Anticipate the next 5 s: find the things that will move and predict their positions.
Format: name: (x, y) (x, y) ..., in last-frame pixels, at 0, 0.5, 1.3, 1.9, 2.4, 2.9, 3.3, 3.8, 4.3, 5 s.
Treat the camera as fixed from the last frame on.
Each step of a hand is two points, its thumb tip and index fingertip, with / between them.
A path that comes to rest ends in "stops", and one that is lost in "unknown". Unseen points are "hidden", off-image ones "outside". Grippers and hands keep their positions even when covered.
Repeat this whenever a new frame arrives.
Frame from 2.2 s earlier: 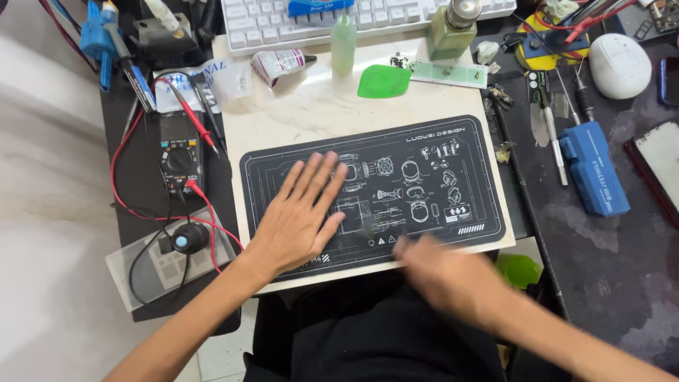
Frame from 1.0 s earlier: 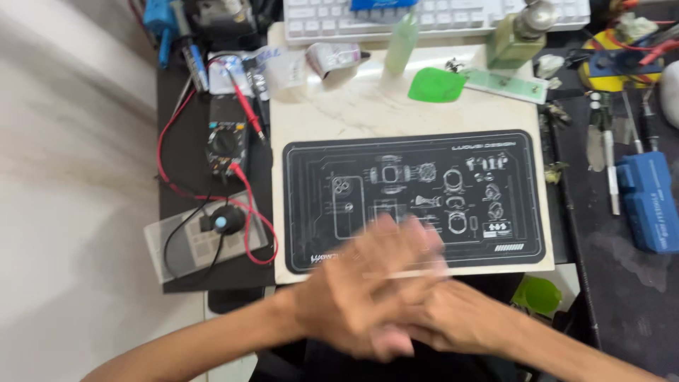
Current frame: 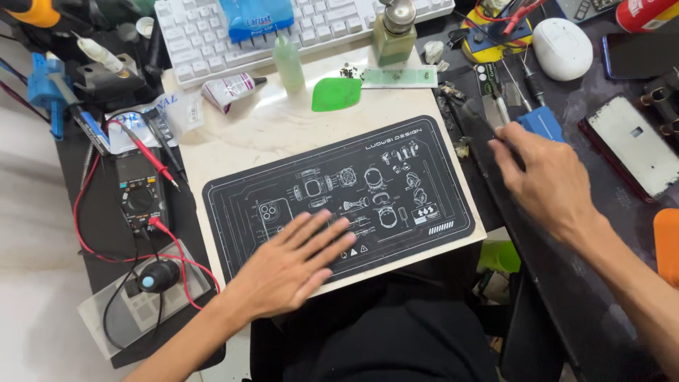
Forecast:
translucent green squeeze bottle: (289, 65) (289, 65) (289, 65) (316, 87) (394, 199) (357, 206) (348, 221) (339, 185) (431, 195) (397, 211)
small dark cleaning brush: (490, 132) (441, 139) (409, 150) (454, 139) stops
left hand: (328, 270)/(347, 227) (359, 324)/(368, 266) (290, 86)/(275, 117) (340, 92)/(313, 72) (404, 226)/(397, 209) (446, 339)/(461, 316) (435, 342)/(451, 325) (423, 344)/(440, 323) (434, 358)/(438, 332) (349, 235)/(350, 215)
right hand: (480, 172)/(477, 162) (440, 172)/(441, 165) (433, 188)/(424, 166) (451, 183)/(462, 138) (406, 222)/(404, 178) (368, 227)/(356, 193) (365, 222)/(347, 198) (353, 203)/(338, 181) (440, 208)/(429, 187) (402, 223)/(389, 197)

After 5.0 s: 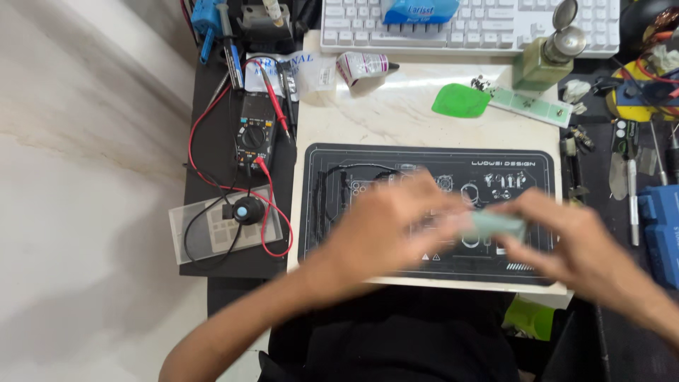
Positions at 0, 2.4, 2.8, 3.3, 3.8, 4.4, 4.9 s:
translucent green squeeze bottle: (492, 225) (499, 197) (518, 214) (519, 210) (432, 114) (420, 101) (420, 101)
white tissue: hidden hidden (374, 114) (341, 192) (348, 197) (354, 204) (348, 212)
blue tissue pack: (420, 10) (401, 13) (388, 20) stops
left hand: (457, 229)/(457, 211) outside (345, 139)/(338, 129) (381, 260)/(380, 228) (355, 253)/(354, 224) (407, 305)/(381, 258) (329, 211)/(319, 196)
right hand: (495, 238)/(487, 208) (508, 220)/(500, 190) (533, 225)/(528, 199) (517, 234)/(512, 195) (428, 136)/(439, 98) (397, 249)/(382, 211) (348, 229)/(345, 185)

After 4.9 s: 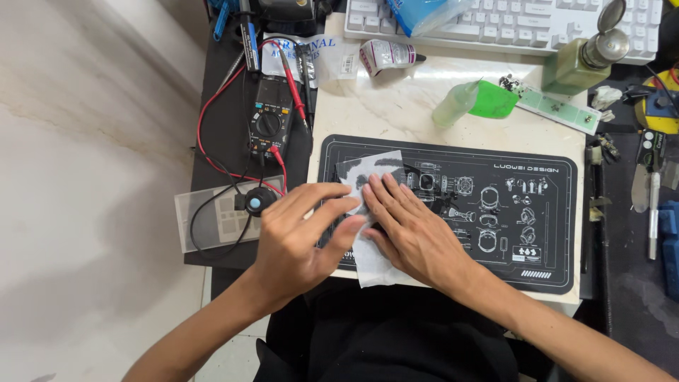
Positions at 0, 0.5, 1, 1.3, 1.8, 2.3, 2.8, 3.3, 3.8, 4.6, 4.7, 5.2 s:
white tissue: (373, 218) (384, 223) (385, 224) (376, 225) (379, 201) (375, 215) (376, 223) (360, 188) (372, 183) (336, 194) (347, 246) (351, 250)
left hand: (361, 218)/(349, 201) (338, 188)/(337, 169) (337, 182)/(343, 172) (334, 181)/(345, 169) (333, 171)/(342, 163) (353, 235)/(343, 217) (408, 335)/(400, 317) (344, 256)/(333, 229) (325, 224)/(317, 198) (323, 263)/(322, 245) (327, 268)/(326, 245) (329, 267)/(327, 248)
right hand: (366, 233)/(367, 186) (402, 175)/(402, 158) (401, 172)/(404, 159) (392, 172)/(384, 146) (395, 161)/(396, 151) (392, 268)/(380, 224) (384, 202)/(391, 188) (386, 220)/(370, 188) (410, 210)/(377, 190) (350, 250)/(342, 199) (362, 290)/(349, 240) (360, 285)/(345, 238)

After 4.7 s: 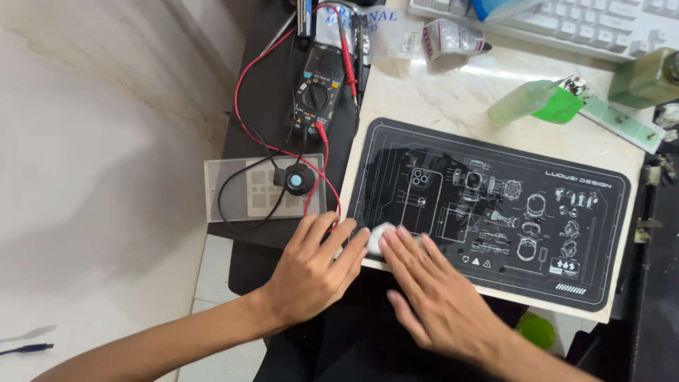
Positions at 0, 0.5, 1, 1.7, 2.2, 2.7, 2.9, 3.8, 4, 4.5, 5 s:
white tissue: (382, 238) (386, 242) (395, 241) (369, 214) (394, 241) (393, 237) (399, 238) (421, 220) (397, 232) (396, 163) (398, 228)
right hand: (392, 285)/(386, 232) (391, 279)/(381, 229) (406, 283)/(394, 234) (386, 265)/(375, 217) (405, 273)/(391, 225) (408, 261)/(398, 224) (437, 259)/(409, 230) (436, 248)/(418, 222) (420, 260)/(395, 232) (411, 189)/(399, 177) (408, 231)/(392, 210)

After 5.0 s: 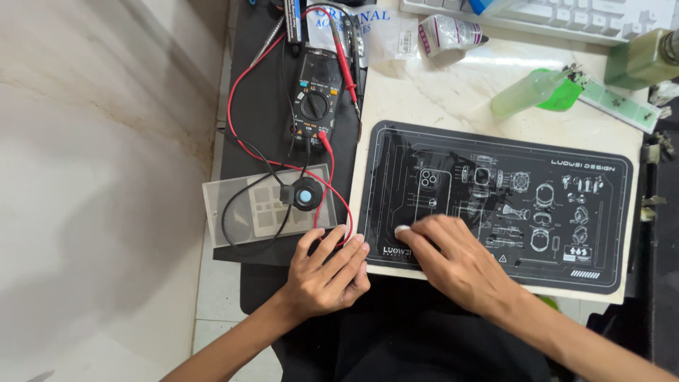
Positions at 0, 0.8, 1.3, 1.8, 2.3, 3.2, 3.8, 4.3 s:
white tissue: (402, 231) (395, 218) (389, 188) (398, 233) (375, 190) (379, 126) (375, 137) (400, 127)
left hand: (360, 263)/(364, 246) (361, 261)/(364, 244) (360, 262)/(362, 245) (360, 260)/(363, 244) (355, 265)/(359, 250) (354, 261)/(357, 247) (355, 263)/(359, 247) (387, 230)/(380, 204)
right hand: (412, 234)/(395, 214) (404, 231)/(393, 210) (400, 224)/(391, 206) (402, 232)/(392, 212) (389, 207)/(379, 192) (385, 141)/(385, 134) (384, 162)/(383, 154) (416, 149)/(409, 141)

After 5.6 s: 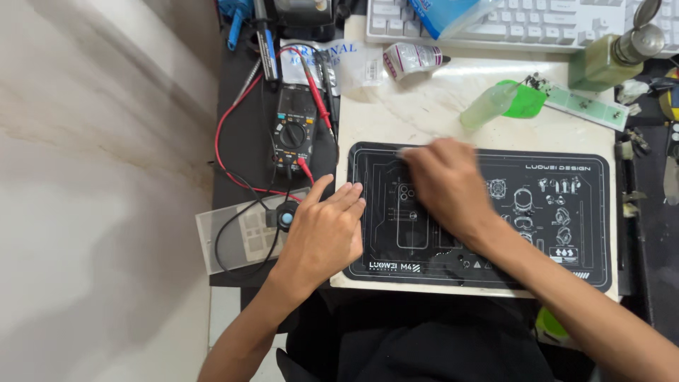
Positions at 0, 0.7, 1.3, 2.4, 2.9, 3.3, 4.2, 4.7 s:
white tissue: (404, 154) (438, 185) hidden (397, 150) (462, 245) (448, 175) (477, 269) (452, 267)
left hand: (354, 217)/(361, 197) (354, 217)/(359, 203) (357, 211)/(360, 203) (363, 218)/(363, 207) (361, 212)/(367, 184) (362, 213)/(366, 190) (355, 209)/(362, 194) (359, 207)/(364, 195)
right hand: (414, 164)/(413, 158) (455, 202)/(449, 194) (379, 202)/(371, 191) (411, 158)/(399, 149) (476, 252)/(456, 240) (463, 191)/(447, 183) (494, 283)/(474, 270) (464, 278)/(440, 259)

